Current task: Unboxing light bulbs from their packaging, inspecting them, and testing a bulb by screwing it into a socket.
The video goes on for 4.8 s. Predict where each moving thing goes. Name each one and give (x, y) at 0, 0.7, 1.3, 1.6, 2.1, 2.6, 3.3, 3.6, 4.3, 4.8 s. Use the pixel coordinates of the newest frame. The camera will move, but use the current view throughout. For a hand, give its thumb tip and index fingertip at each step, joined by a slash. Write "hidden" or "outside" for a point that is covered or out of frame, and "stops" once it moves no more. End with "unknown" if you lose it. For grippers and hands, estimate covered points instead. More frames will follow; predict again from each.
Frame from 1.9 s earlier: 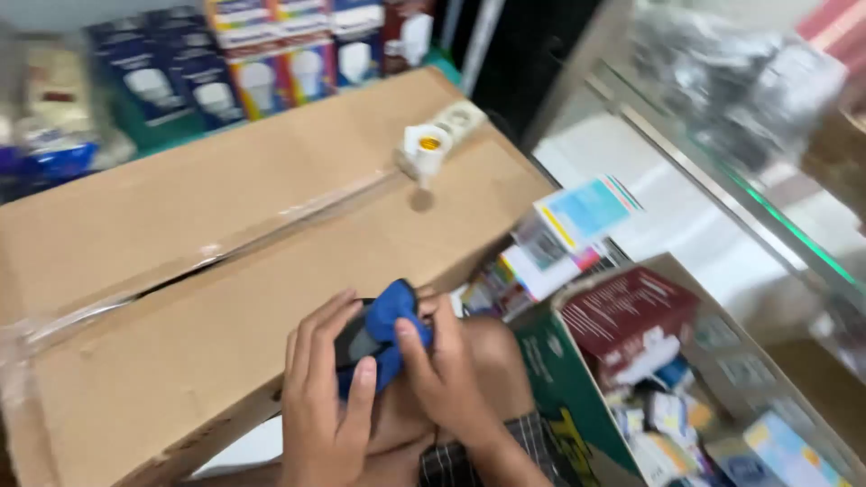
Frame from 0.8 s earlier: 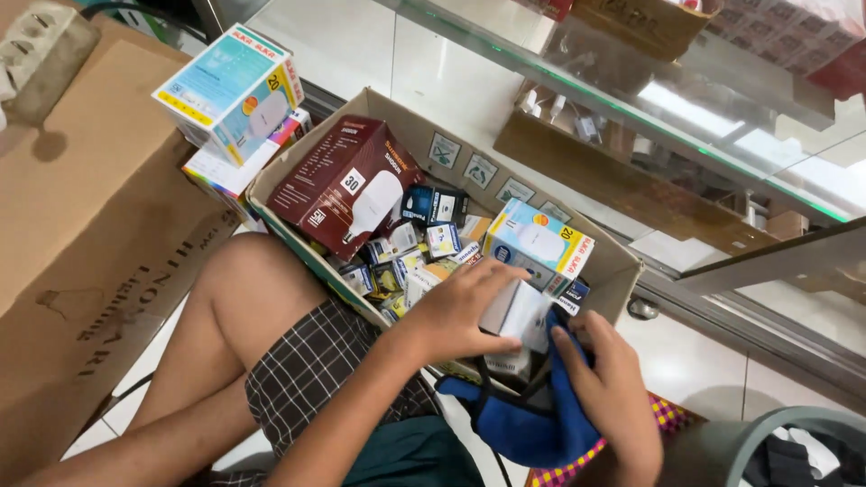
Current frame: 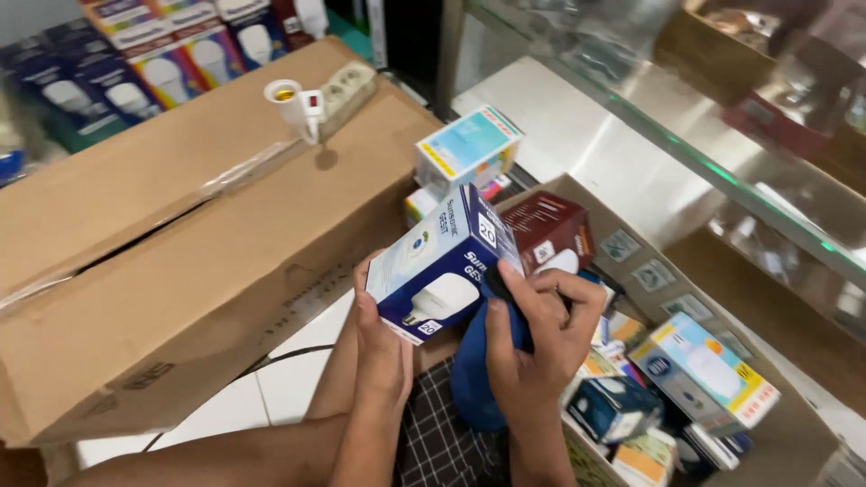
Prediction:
blue cloth with black trim: (479, 372) (485, 366) (501, 414) (497, 414) (492, 419) (491, 423) (491, 403) (487, 419) (483, 418) (475, 416)
blue and white Sunsonic Gesit 20 bulb box: (441, 265) (440, 251) (442, 233) (433, 228) (443, 248) (441, 250) (464, 272) (433, 249) (464, 277) (452, 269)
left hand: (359, 298)/(392, 254) (447, 299)/(414, 260) (456, 267)/(425, 236) (432, 247)/(421, 248) (458, 282)/(427, 230) (423, 262)/(427, 235) (440, 275)/(446, 249) (410, 253)/(422, 232) (439, 293)/(445, 258) (426, 276)/(437, 250)
right hand: (495, 303)/(506, 267) (444, 271)/(450, 251) (480, 299)/(477, 286) (476, 305)/(474, 293) (481, 311)/(477, 297) (465, 326)/(458, 299) (487, 309)/(485, 286) (465, 323)/(466, 295) (470, 319)/(467, 293) (455, 326)/(449, 300)

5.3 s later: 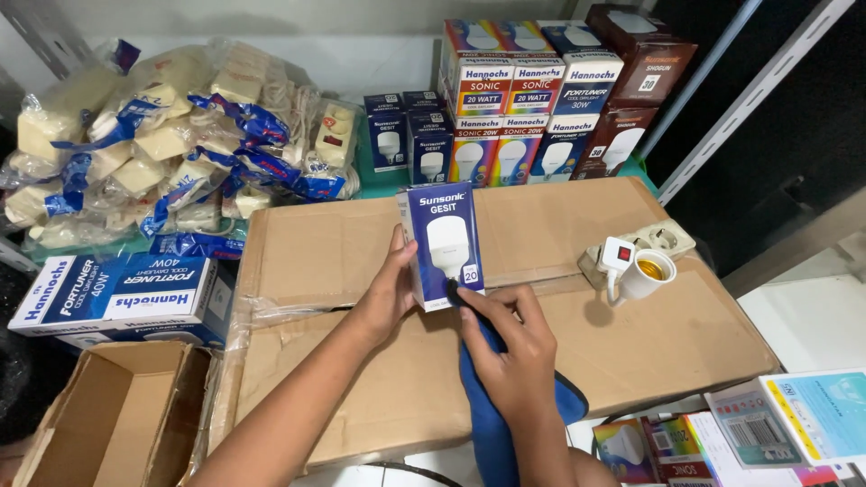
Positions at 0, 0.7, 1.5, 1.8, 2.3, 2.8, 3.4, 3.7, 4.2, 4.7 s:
blue and white Sunsonic Gesit 20 bulb box: (442, 245) (454, 252) (458, 268) (452, 256) (458, 248) (467, 257) (469, 260) (470, 261) (472, 257) (449, 247)
left hand: (413, 247)/(430, 219) (434, 265)/(434, 236) (426, 252)/(443, 255) (412, 238)/(427, 225) (424, 244)/(431, 218) (438, 250)/(440, 225) (440, 254)/(440, 225) (440, 255)/(441, 225) (451, 271)/(442, 226) (418, 247)/(419, 209)
right hand: (463, 317)/(463, 290) (449, 332)/(446, 309) (499, 302)/(497, 278) (470, 312)/(467, 283) (456, 320)/(452, 291) (492, 302)/(497, 277) (483, 309)/(487, 283) (505, 301)/(515, 276) (469, 312)/(471, 289) (472, 307)/(473, 282)

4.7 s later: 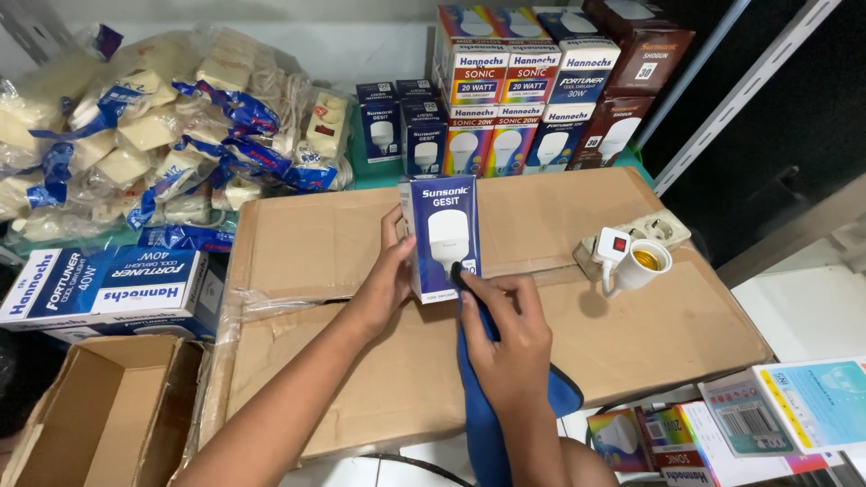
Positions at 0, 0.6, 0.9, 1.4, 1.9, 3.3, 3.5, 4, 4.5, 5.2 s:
blue cloth with black trim: (480, 395) (479, 399) (482, 414) (487, 393) (483, 410) (485, 396) (487, 395) (485, 392) (484, 391) (483, 402)
blue and white Sunsonic Gesit 20 bulb box: (442, 238) (466, 260) (448, 246) (453, 275) (444, 252) (450, 255) (454, 271) (460, 250) (453, 246) (443, 244)
left hand: (411, 238)/(413, 200) (438, 264)/(443, 214) (414, 240)/(421, 207) (428, 266)/(447, 219) (411, 245)/(424, 208) (423, 262)/(435, 225) (436, 288)/(450, 236) (454, 297)/(443, 206) (452, 295)/(429, 196) (442, 283)/(418, 190)
right hand: (466, 299)/(466, 273) (471, 303)/(473, 275) (442, 320)/(435, 295) (511, 294)/(520, 270) (454, 314)/(452, 292) (482, 301)/(484, 279) (510, 295)/(519, 275) (501, 298)/(509, 272) (484, 305)/(497, 279) (465, 311)/(468, 291)

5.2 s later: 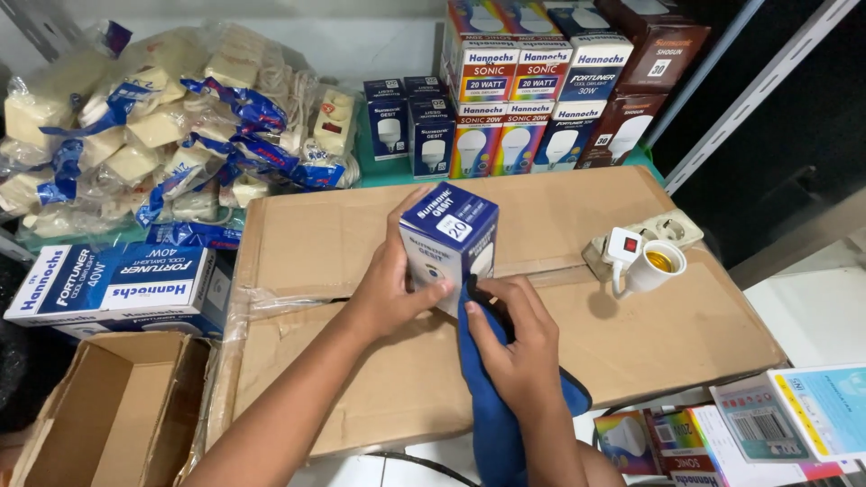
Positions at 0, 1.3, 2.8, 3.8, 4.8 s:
left hand: (449, 283)/(426, 188) (445, 269)/(423, 207) (455, 272)/(403, 185) (441, 256)/(405, 176) (433, 240)/(425, 199)
right hand: (472, 311)/(475, 291) (501, 303)/(520, 278) (512, 294)/(519, 268) (482, 306)/(488, 279) (453, 327)/(438, 294)

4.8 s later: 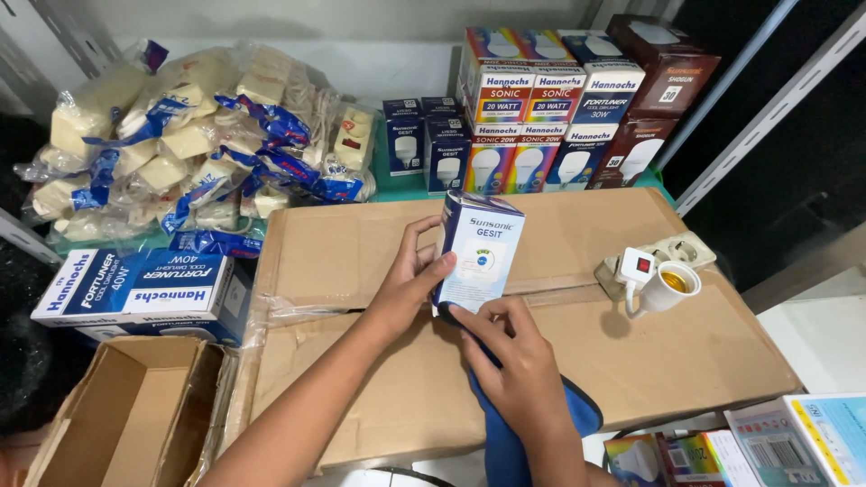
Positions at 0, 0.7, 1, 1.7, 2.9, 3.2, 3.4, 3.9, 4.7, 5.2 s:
blue cloth with black trim: (501, 426) (501, 406) (502, 411) (504, 410) (505, 435) (506, 422) (504, 416) (502, 429) (504, 412) (499, 433)
blue and white Sunsonic Gesit 20 bulb box: (478, 254) (491, 273) (464, 253) (486, 284) (467, 262) (480, 293) (481, 303) (472, 276) (480, 308) (484, 294)
left hand: (448, 258)/(441, 218) (461, 266)/(467, 241) (422, 238)/(445, 232) (455, 262)/(470, 253) (429, 244)/(448, 252) (454, 265)/(468, 269) (461, 275)/(477, 272) (439, 254)/(456, 256) (472, 293)/(478, 278) (465, 284)/(471, 271)
right hand: (466, 345)/(453, 311) (516, 314)/(524, 293) (487, 324)/(484, 298) (522, 317)/(528, 290) (473, 345)/(461, 320) (501, 323)/(500, 299) (523, 316)/(532, 292) (475, 337)/(467, 302) (534, 316)/(541, 286) (486, 331)/(477, 298)

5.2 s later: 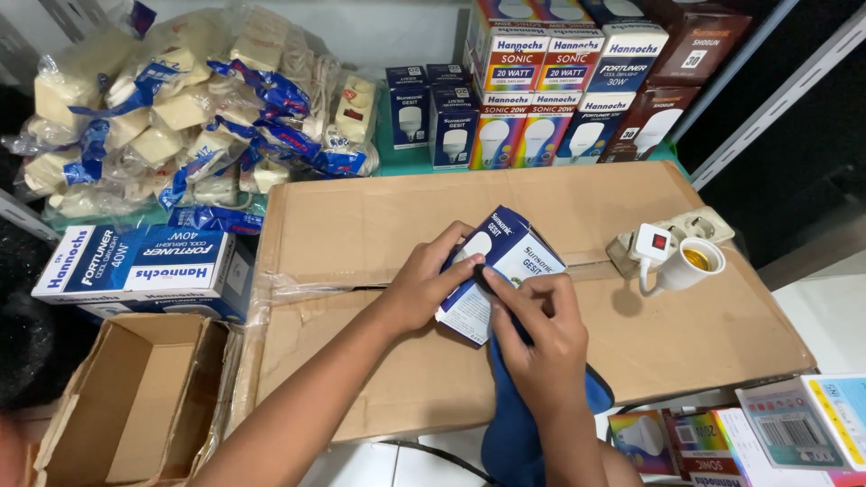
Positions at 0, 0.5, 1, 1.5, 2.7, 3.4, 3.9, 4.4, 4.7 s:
blue and white Sunsonic Gesit 20 bulb box: (497, 271) (487, 247) (496, 282) (498, 268) (490, 279) (487, 254) (495, 275) (499, 277) (480, 247)
left hand: (477, 260)/(483, 246) (447, 225)/(465, 237) (479, 261)/(491, 253) (471, 252)/(482, 247) (475, 259)/(492, 253) (452, 232)/(470, 233) (473, 256)/(491, 246) (473, 253)/(491, 245) (434, 227)/(471, 215)
right hand: (498, 309)/(489, 275) (473, 334)/(456, 306) (534, 299)/(539, 269) (492, 315)/(486, 280) (546, 296)/(553, 273) (481, 323)/(469, 295) (540, 298)/(546, 271) (518, 302)/(522, 273) (481, 323)/(473, 293)

